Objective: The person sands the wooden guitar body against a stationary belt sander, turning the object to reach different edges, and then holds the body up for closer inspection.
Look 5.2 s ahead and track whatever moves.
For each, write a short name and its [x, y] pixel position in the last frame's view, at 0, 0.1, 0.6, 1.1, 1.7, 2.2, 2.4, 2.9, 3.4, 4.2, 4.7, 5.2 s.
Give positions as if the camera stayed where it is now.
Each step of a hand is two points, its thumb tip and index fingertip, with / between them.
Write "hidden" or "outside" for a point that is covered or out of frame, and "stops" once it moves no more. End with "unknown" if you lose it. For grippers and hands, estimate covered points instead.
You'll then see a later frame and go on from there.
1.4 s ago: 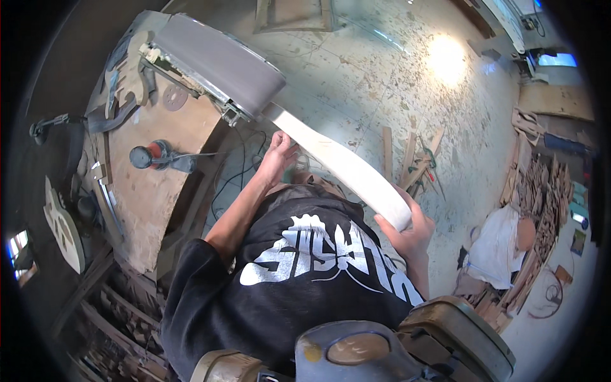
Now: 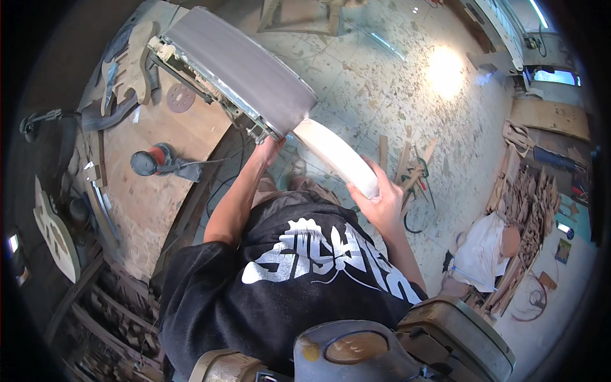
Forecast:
wooden guitar body: [332, 155] [333, 154] [329, 151] [329, 146] [325, 147] [365, 166] [396, 172] [434, 142] [420, 90] [335, 83] [312, 78] [341, 96]
left hand: [275, 122]/[283, 121] [274, 122]/[283, 121] [284, 124]/[291, 122] [291, 126]/[298, 124] [302, 133]/[312, 137] [300, 172]/[284, 155] [340, 181]/[331, 142] [406, 144]/[396, 124] [364, 86]/[374, 80] outside outside [219, 1]/[251, 0]
right hand: [353, 185]/[367, 157] [353, 185]/[368, 156] [348, 180]/[361, 152] [342, 171]/[354, 144] [338, 161]/[346, 141] [394, 178]/[399, 157] [426, 183]/[430, 158] [477, 189]/[477, 186] [350, 175]/[348, 148] [331, 169]/[341, 152] [308, 148]/[320, 128] [339, 176]/[348, 157]

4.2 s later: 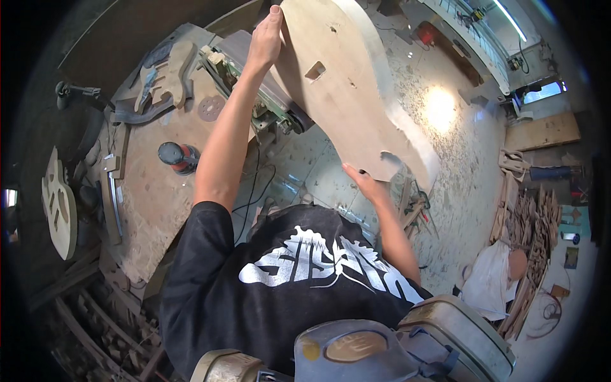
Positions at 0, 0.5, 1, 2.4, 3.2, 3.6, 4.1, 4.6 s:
wooden guitar body: [346, 91] [329, 87] [351, 99] [353, 47] [313, 18] [312, 19] [317, 23] [321, 28]
left hand: [272, 9]/[283, 11] [269, 4]/outside [277, 18]/[290, 27] outside/[285, 4] [253, 1]/[263, 8] [251, 4]/[267, 12] outside [251, 3]/[265, 11]
right hand: [343, 168]/[351, 157] [322, 153]/[332, 138] [349, 178]/[357, 163] [464, 94]/[445, 55] outside unknown

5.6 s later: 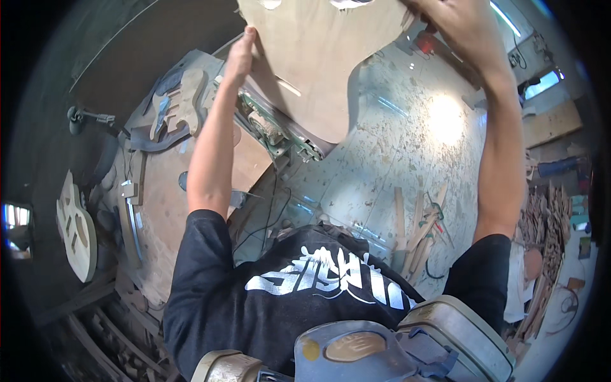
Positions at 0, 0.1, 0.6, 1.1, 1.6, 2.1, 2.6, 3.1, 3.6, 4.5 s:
wooden guitar body: [310, 53] [326, 52] [372, 110] [353, 128] [349, 125] [369, 127] [390, 119] [341, 64] [308, 55] [365, 81]
left hand: [250, 27]/[257, 32] [254, 16]/[265, 25] [358, 67]/[338, 29] [383, 156]/[391, 108] [379, 156]/[391, 113] [403, 142]/[397, 91] [356, 66]/[337, 33] [269, 25]/[280, 42] [254, 34]/[278, 40] [348, 59]/[379, 72]
right hand: outside [428, 25]/[435, 17] [435, 202]/[458, 187] [357, 200]/[366, 188] [350, 192]/[359, 183] [390, 217]/[400, 202] [462, 214]/[476, 190] [459, 37]/[451, 14] outside [381, 162]/[355, 155]

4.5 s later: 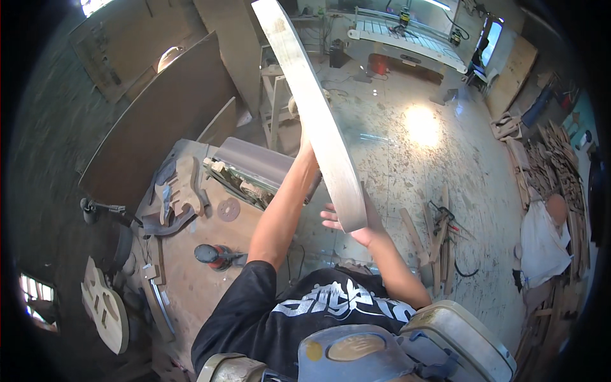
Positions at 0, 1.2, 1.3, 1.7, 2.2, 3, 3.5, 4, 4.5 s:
wooden guitar body: [320, 124] [388, 157] [385, 158] [361, 181] [364, 177] [357, 106] [338, 104] [380, 169] [344, 183]
left hand: [301, 111]/[331, 111] [280, 128]/[300, 141] [278, 136]/[300, 147] [266, 145]/[285, 156] [266, 150]/[285, 160] [257, 144]/[286, 154] [252, 150]/[280, 151] [272, 150]/[296, 156] [271, 138]/[274, 149]
right hand: [357, 186]/[334, 189] [442, 171]/[447, 148] [438, 180]/[446, 155] [405, 223]/[411, 206] [416, 219]/[423, 196] [376, 59]/[355, 22] [346, 51]/[324, 23] [437, 203]/[451, 169] [387, 229]/[402, 202]

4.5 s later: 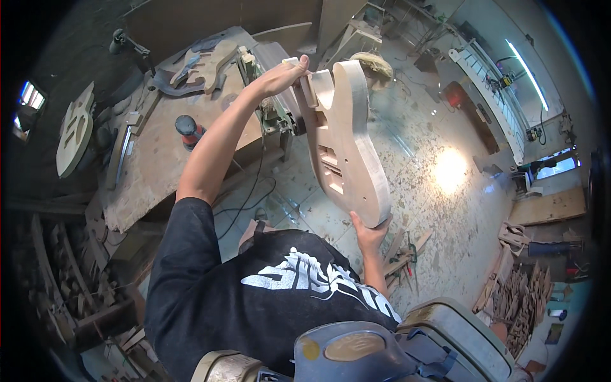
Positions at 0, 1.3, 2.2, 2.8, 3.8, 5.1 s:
wooden guitar body: [344, 143] [430, 100] [359, 213] [264, 211] [218, 211] [215, 218]
left hand: [307, 58]/[306, 74] [308, 82]/[336, 124] [265, 171]/[297, 176] [177, 198]/[189, 187] [151, 237]/[150, 199] [113, 225]/[129, 219]
right hand: [351, 214]/[382, 203] [479, 26]/[469, 18] [421, 212]/[413, 209] [342, 211]/[326, 219] [276, 200]/[260, 207] [311, 198]/[293, 186]

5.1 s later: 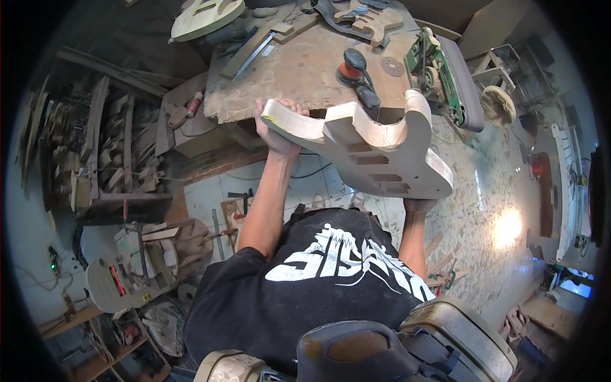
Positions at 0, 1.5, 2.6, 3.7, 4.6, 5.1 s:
wooden guitar body: [372, 153] [369, 142] [368, 157] [360, 144] [363, 148] [350, 148]
left hand: [254, 102]/[284, 106] [246, 132]/[291, 122] [238, 151]/[283, 140] [230, 154]/[271, 142] [225, 161]/[265, 145] [216, 166]/[252, 149]
right hand: [441, 182]/[430, 164] [447, 144]/[425, 129] [442, 160]/[419, 147] [448, 140]/[424, 128] [457, 143]/[432, 128] [449, 138]/[424, 123]

